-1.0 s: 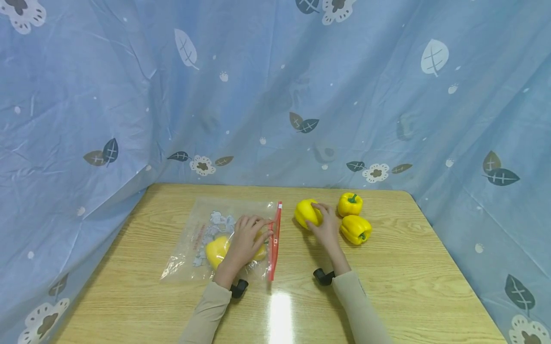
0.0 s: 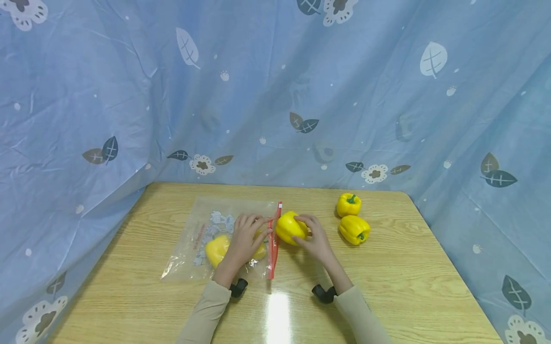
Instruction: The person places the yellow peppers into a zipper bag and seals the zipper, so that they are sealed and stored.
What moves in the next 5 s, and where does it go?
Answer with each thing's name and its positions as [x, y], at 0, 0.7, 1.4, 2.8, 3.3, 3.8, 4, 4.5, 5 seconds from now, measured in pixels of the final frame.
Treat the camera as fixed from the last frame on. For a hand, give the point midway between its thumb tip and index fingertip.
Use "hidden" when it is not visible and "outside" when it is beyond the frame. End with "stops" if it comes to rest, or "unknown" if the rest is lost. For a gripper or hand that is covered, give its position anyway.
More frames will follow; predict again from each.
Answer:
yellow bell pepper: [291, 227] [285, 231] [280, 230] [272, 227] [267, 225] [262, 224] [260, 224] [255, 222] [255, 222]
right hand: [295, 229] [285, 232] [281, 230] [282, 228] [282, 227] [279, 229] stops

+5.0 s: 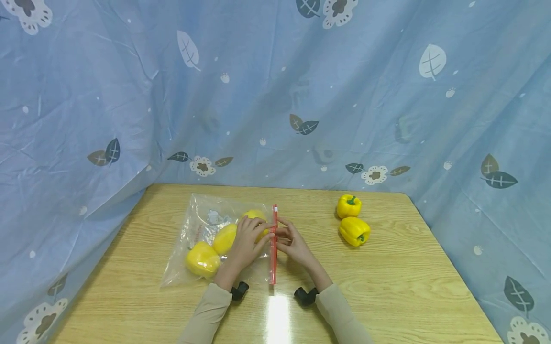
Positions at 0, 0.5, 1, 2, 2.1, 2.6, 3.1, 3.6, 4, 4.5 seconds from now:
yellow bell pepper: [355, 231] [355, 231] [355, 231] [355, 231] [355, 231] [354, 231] [354, 231] [353, 231] [350, 232] [344, 232]
right hand: [276, 232] [285, 232] [304, 226] [337, 228] [340, 229] [354, 231] [358, 230] [358, 230] [356, 232] [348, 231]

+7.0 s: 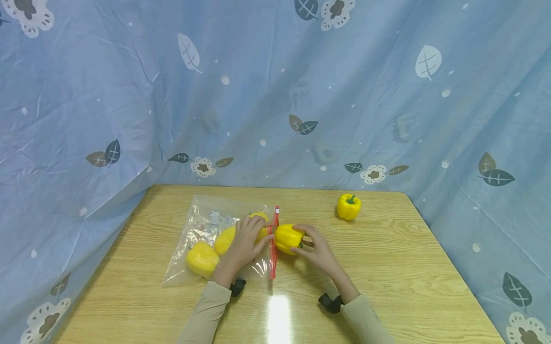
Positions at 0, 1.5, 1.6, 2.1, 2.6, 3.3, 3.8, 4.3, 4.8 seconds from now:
yellow bell pepper: [289, 239] [268, 250] [266, 251] [266, 252] [265, 253] [263, 255] [257, 257] [253, 259] [252, 259]
right hand: [293, 240] [273, 250] [273, 251] [276, 252] [280, 254] [283, 252] [277, 257] [275, 258] [287, 245]

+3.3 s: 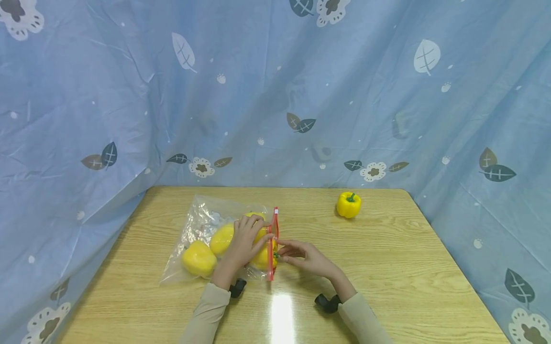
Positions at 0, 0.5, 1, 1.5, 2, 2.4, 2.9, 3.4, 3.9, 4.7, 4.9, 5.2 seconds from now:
yellow bell pepper: [263, 255] [257, 257] [252, 258] stops
right hand: [282, 252] [277, 257] [274, 257] [286, 244] [303, 226] [316, 212] [334, 202] [343, 199] stops

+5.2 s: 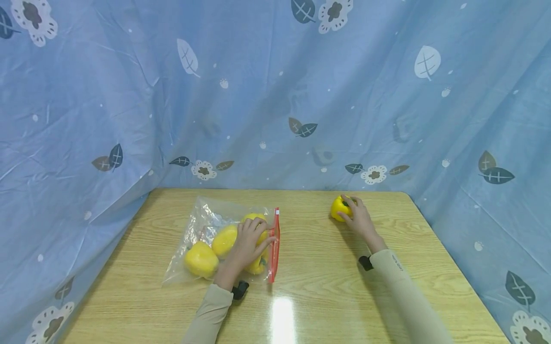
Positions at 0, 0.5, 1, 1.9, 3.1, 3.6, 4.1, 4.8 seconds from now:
yellow bell pepper: [343, 208] [335, 212] [323, 218] [303, 229] [285, 246] [277, 250] stops
right hand: [342, 205] [335, 208] [324, 213] [304, 225] [283, 240] [277, 244] [283, 245] [286, 247]

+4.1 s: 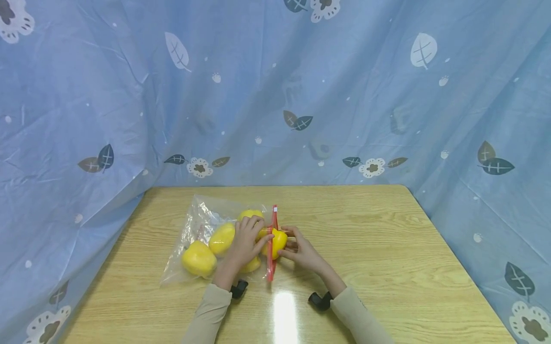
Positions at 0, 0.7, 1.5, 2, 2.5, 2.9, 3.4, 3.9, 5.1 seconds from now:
yellow bell pepper: [274, 244] [272, 243] [265, 240] [263, 240] [261, 239] [261, 238] [258, 237] [256, 236] [253, 235]
left hand: [273, 232] [273, 232] [273, 232] [273, 232] [273, 232] [274, 233] [274, 233] [274, 233] [273, 218]
right hand: [281, 241] [283, 243] [279, 244] [276, 243] [276, 242] [276, 242] [274, 238] [274, 239] [282, 220]

